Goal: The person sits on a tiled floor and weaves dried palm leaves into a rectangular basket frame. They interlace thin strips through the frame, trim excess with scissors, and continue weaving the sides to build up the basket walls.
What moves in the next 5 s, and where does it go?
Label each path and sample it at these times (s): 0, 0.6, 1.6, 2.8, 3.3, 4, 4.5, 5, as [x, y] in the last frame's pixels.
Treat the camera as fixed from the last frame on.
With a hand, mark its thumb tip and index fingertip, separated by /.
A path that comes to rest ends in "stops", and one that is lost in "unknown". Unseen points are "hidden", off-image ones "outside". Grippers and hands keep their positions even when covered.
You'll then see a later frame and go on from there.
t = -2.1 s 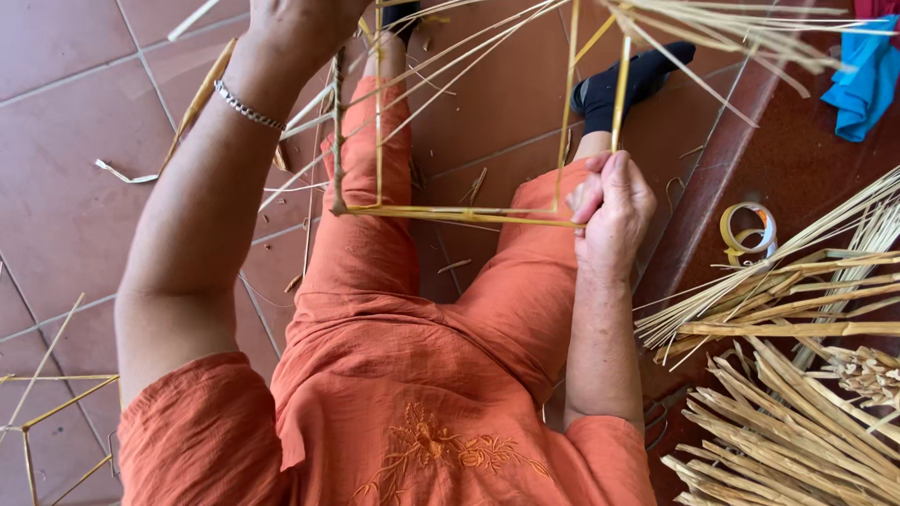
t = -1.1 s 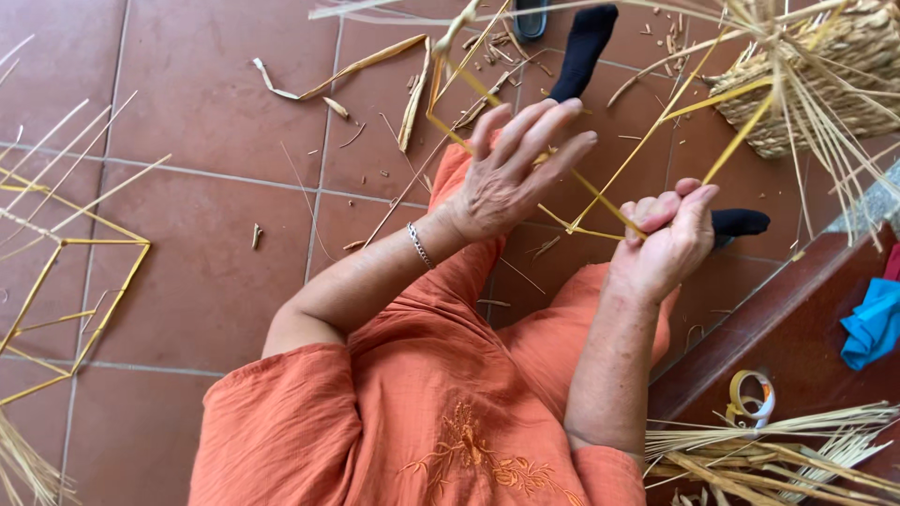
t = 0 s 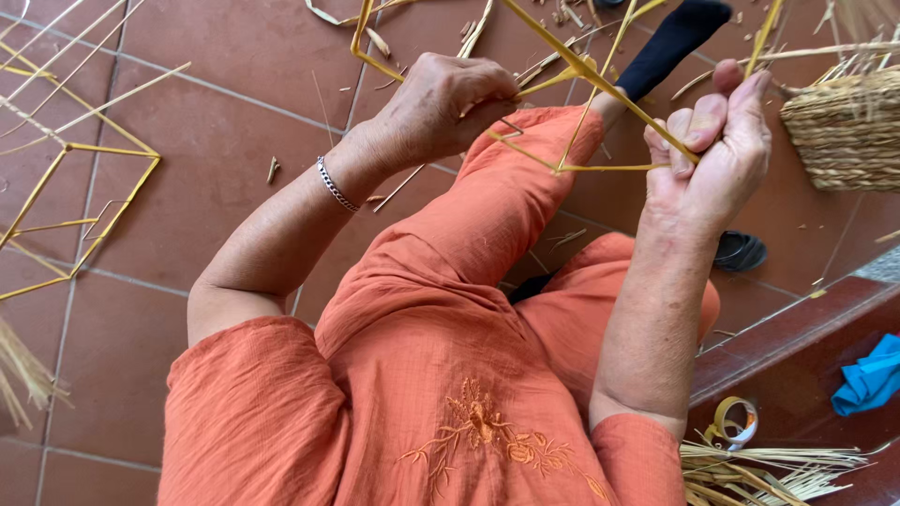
yellow wire basket frame with strips attached: [570, 70] [478, 44] outside hidden hidden hidden hidden hidden
bundle of thin pale strips: [771, 458] [771, 458] [771, 458] [771, 458] [771, 458] [757, 485] outside [810, 313]
left hand: [514, 107]/[512, 96] [462, 144]/[465, 142] outside [208, 167]/[208, 147] [420, 24]/[430, 11] [526, 64]/[538, 65] [568, 58]/[578, 58] [819, 281]/[813, 259]
right hand: [778, 81]/[721, 76] [621, 103]/[586, 103] [513, 104]/[506, 98] [685, 291]/[683, 279] [639, 433]/[657, 448] [663, 439]/[679, 454] [702, 473]/[698, 465] [677, 309]/[699, 303]

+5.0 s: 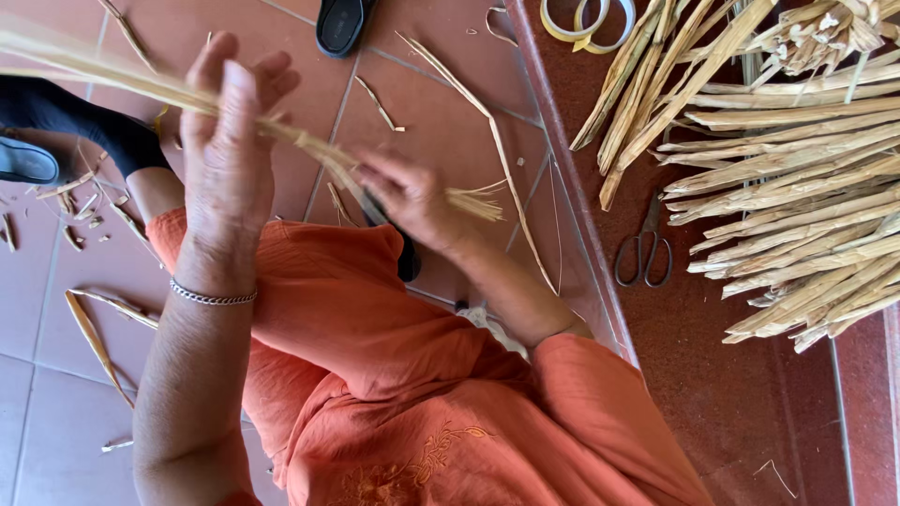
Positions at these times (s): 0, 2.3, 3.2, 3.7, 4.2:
bundle of thin pale strips: [260, 126] [92, 347] [111, 387] hidden hidden
short dried leaf tie: [305, 141] [133, 403] hidden hidden hidden
long bent dried leaf strip: [492, 124] [233, 162] [269, 304] stops
single thin pale strip: hidden [274, 305] [273, 310] [238, 315] outside
left hand: [232, 75]/[231, 35] [151, 308]/[144, 322] [125, 317]/[106, 313] unknown
right hand: [359, 170]/[348, 143] [301, 99]/[299, 99] [322, 287]/[316, 278] [304, 283]/[306, 278] outside

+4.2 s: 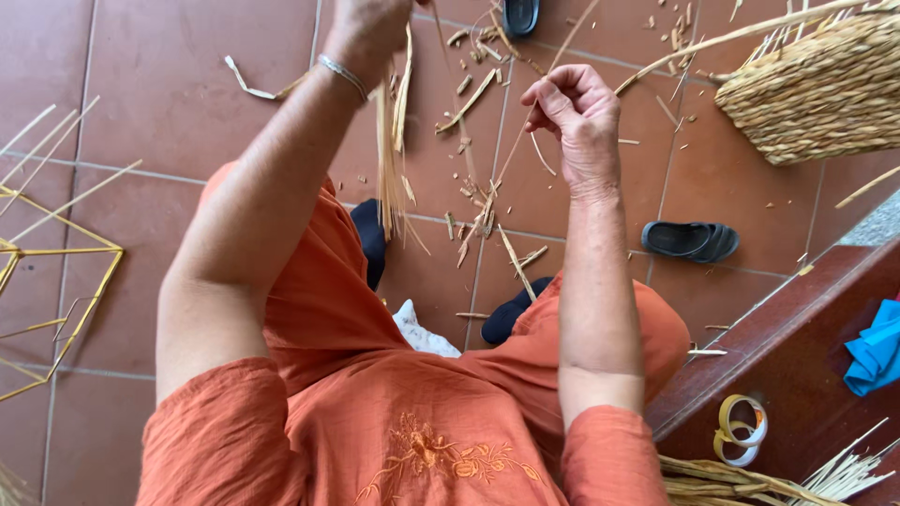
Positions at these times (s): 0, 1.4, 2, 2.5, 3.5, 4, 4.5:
bundle of thin pale strips: hidden [455, 26] [477, 72] [508, 58] [515, 46] [424, 23] [482, 51]
single thin pale strip: [534, 110] [560, 73] [549, 104] [537, 77] hidden hidden hidden
right hand: [543, 81]/[548, 81] [540, 95]/[546, 88] [550, 91]/[558, 83] [524, 101]/[525, 90] [520, 101]/[508, 95] [477, 163]/[480, 167] [529, 176]/[529, 173]

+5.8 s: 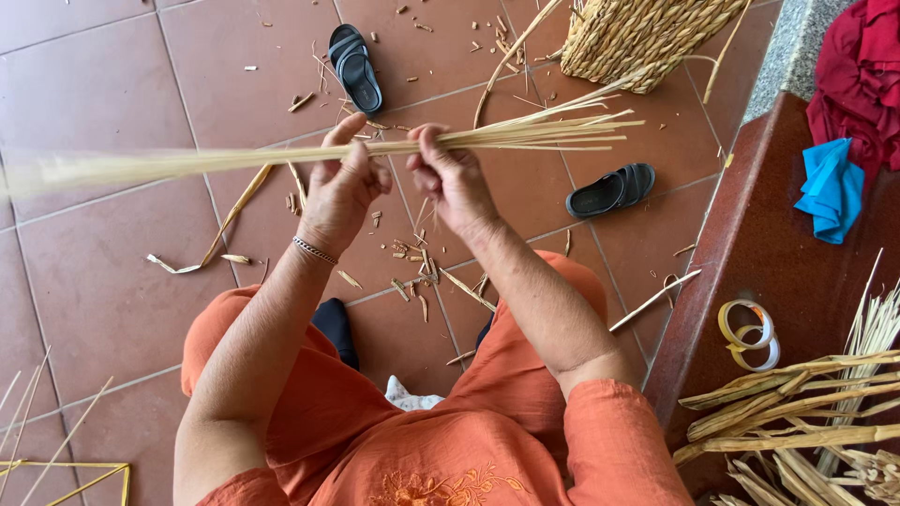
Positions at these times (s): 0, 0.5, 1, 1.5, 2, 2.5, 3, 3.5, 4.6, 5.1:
bundle of thin pale strips: [352, 150] [268, 127] [242, 144] [241, 141] [243, 140] [251, 141] [245, 141] [237, 141] [234, 140] [253, 145]
short dried leaf tie: [426, 208] [513, 194] [547, 177] [533, 181] [540, 148] [529, 175] [525, 146] [546, 130] [546, 128] [509, 129]
left hand: [360, 150]/[366, 133] [218, 114]/[236, 123] [199, 124]/[211, 127] [213, 124]/[220, 125] [212, 125]/[221, 128] [226, 126]/[232, 127] [236, 127]/[240, 128] [235, 128]/[239, 127] [217, 126]/[223, 129] [247, 132]/[252, 133]
right hand: [435, 132]/[420, 135] [495, 121]/[492, 120] [562, 100]/[552, 97] [523, 118]/[521, 113] [555, 99]/[518, 97] [507, 121]/[506, 116] [487, 132]/[498, 123] [506, 122]/[519, 119] [514, 114]/[522, 111] [569, 99]/[512, 72]

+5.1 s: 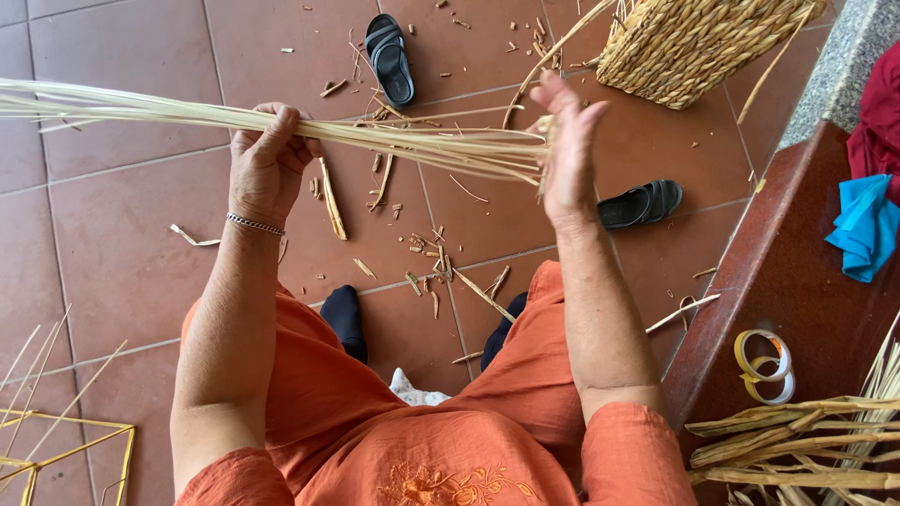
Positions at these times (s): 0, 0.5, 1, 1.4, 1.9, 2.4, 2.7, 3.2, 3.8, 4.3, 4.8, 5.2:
bundle of thin pale strips: [288, 126] [327, 112] [398, 112] [377, 106] [396, 104] [416, 104] [404, 101] [405, 104] [398, 115] [455, 138] [471, 130] [467, 130]
short dried leaf tie: [544, 134] [516, 139] [442, 130] [427, 133] [428, 142] [441, 170] [437, 162] [442, 130] [419, 143] [422, 122] [446, 155] [433, 154]
left hand: [283, 114]/[288, 114] [360, 124]/[376, 134] [434, 136]/[433, 134] [410, 127]/[409, 127] [420, 136]/[420, 130] [443, 155]/[433, 124] [440, 151]/[437, 128] [414, 137]/[410, 135] [400, 152]/[390, 127] [433, 158]/[431, 179] [431, 167]/[425, 160] [433, 158]/[431, 128]
right hand: [610, 109]/[553, 76] [538, 115]/[535, 94] [436, 142]/[450, 119] [447, 135]/[447, 133] [431, 155]/[434, 154] [442, 152]/[441, 155] [450, 151]/[445, 152] [472, 139]/[470, 139] [450, 154]/[454, 157] [457, 136]/[453, 137] [456, 131]/[446, 136] [450, 133]/[443, 142]

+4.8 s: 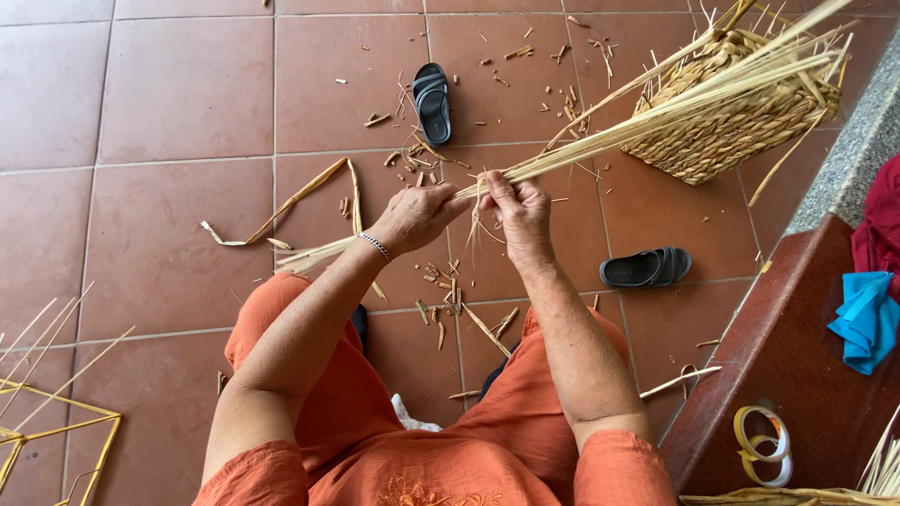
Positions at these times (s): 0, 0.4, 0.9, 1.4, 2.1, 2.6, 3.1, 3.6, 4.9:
bundle of thin pale strips: [506, 176] [504, 175] [472, 160] [468, 213] [471, 153] [486, 165] [490, 168] [484, 167] [509, 165]
short dried leaf tie: [480, 194] [469, 192] [441, 177] [477, 211] [496, 160] [462, 179] [466, 159] [451, 157] [480, 179]
left hand: [464, 204]/[458, 196] [470, 195]/[472, 169] [447, 166]/[434, 163] [472, 222]/[471, 213] [450, 159]/[454, 166] [462, 170]/[474, 181] [465, 177]/[471, 179] [450, 169]/[454, 171] [474, 197]/[477, 158]
right hand: [494, 174]/[483, 178] [487, 176]/[479, 183] [462, 199]/[462, 188] [486, 188]/[492, 189] [495, 177]/[498, 170] [470, 189]/[467, 168] [470, 178]/[469, 168] [470, 184]/[466, 177] [489, 177]/[491, 168]

